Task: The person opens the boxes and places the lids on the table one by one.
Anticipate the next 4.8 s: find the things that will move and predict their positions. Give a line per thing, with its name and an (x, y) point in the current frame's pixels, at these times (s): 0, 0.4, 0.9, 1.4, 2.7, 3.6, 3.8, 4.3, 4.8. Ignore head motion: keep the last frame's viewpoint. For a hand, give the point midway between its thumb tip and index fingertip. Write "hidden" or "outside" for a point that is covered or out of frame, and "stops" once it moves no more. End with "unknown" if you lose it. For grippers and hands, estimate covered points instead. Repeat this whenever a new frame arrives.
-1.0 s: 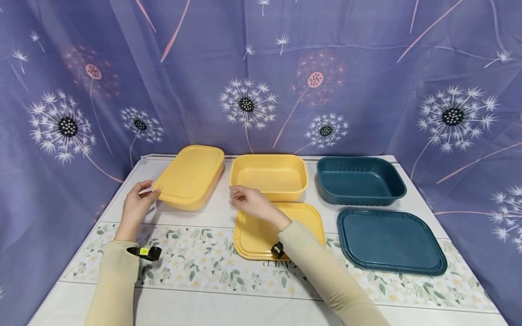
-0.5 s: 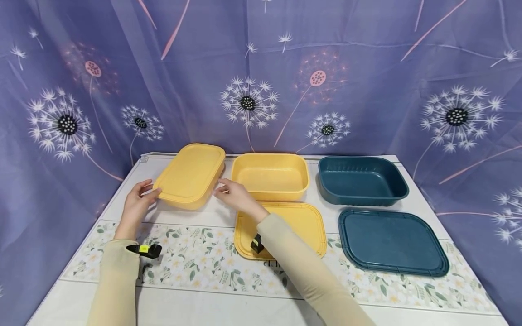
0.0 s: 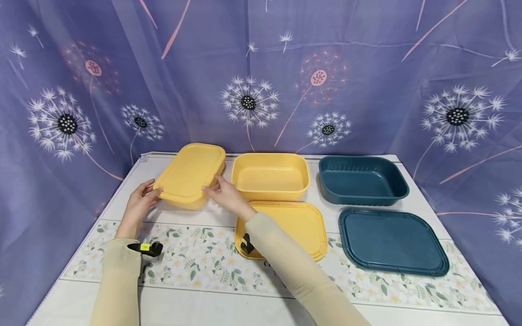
yellow plastic lid: (190, 172) (190, 172) (187, 173) (183, 174) (182, 176) stops
yellow plastic box: (193, 183) (193, 182) (189, 184) (186, 185) (185, 186) (184, 187) stops
left hand: (159, 183) (159, 184) (159, 187) (162, 191) (167, 194) (160, 188) (160, 189) (157, 187) (156, 187)
right hand: (212, 180) (211, 180) (212, 180) (214, 180) (211, 192) (208, 196) (211, 193) (209, 197) (205, 200)

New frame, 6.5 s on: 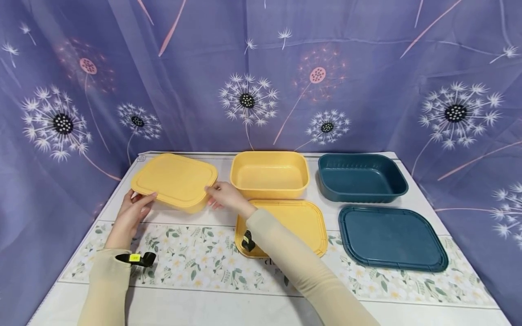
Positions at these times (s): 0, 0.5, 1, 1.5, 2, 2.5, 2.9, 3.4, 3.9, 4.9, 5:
yellow plastic box: (177, 187) (178, 188) (177, 186) (177, 185) (180, 182) (180, 181) (180, 181) (181, 179) stops
right hand: (208, 192) (203, 202) (211, 191) (209, 184) (213, 179) (214, 179) (215, 179) (216, 178) (215, 177) (217, 182) (218, 182)

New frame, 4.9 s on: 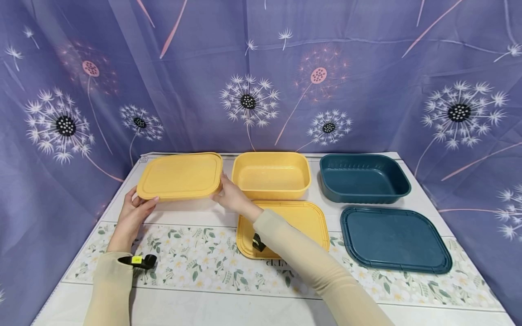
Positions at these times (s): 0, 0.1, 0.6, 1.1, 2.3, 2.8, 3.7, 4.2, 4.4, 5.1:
yellow plastic lid: (180, 176) (180, 176) (180, 176) (180, 178) (179, 181) (177, 180) (171, 179) (169, 178) (168, 179) (168, 174)
left hand: (150, 192) (150, 192) (148, 193) (148, 196) (146, 196) (142, 192) (133, 186) (129, 183) (126, 182) (123, 179)
right hand: (218, 182) (219, 183) (221, 182) (220, 183) (220, 183) (217, 180) (216, 175) (215, 176) (215, 176) (217, 172)

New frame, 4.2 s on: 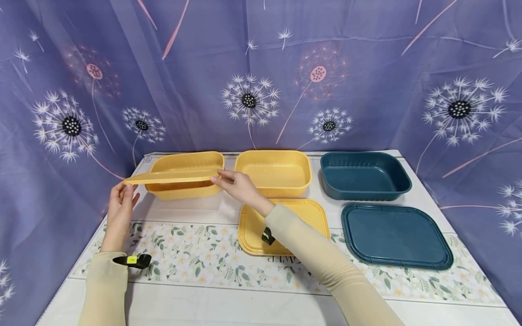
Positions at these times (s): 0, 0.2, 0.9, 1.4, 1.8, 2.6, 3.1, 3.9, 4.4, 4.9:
yellow plastic lid: (172, 177) (171, 177) (171, 172) (171, 172) (171, 173) (167, 166) (165, 163) (166, 171) (166, 175) (164, 182)
left hand: (133, 182) (130, 181) (127, 177) (126, 177) (124, 176) (115, 167) (109, 163) (111, 168) (113, 172) (112, 179)
right hand: (217, 174) (217, 174) (219, 170) (220, 172) (221, 171) (222, 163) (223, 160) (223, 166) (222, 169) (218, 176)

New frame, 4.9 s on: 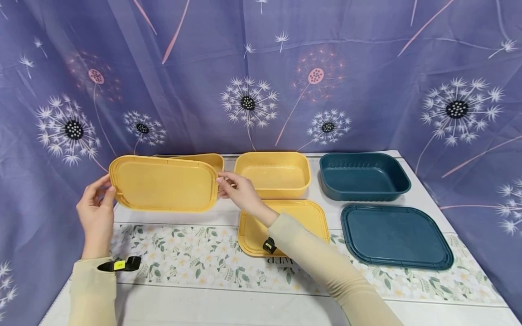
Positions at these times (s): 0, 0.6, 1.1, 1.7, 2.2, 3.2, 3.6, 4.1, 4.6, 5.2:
yellow plastic lid: (164, 184) (167, 195) (171, 206) (174, 216) (175, 223) (178, 225) (179, 223) (177, 228) (176, 231) (176, 234)
left hand: (114, 181) (119, 187) (128, 194) (133, 201) (136, 207) (142, 208) (144, 206) (143, 212) (142, 217) (142, 220)
right hand: (218, 177) (218, 184) (220, 191) (220, 199) (220, 204) (222, 207) (223, 205) (220, 209) (219, 214) (217, 215)

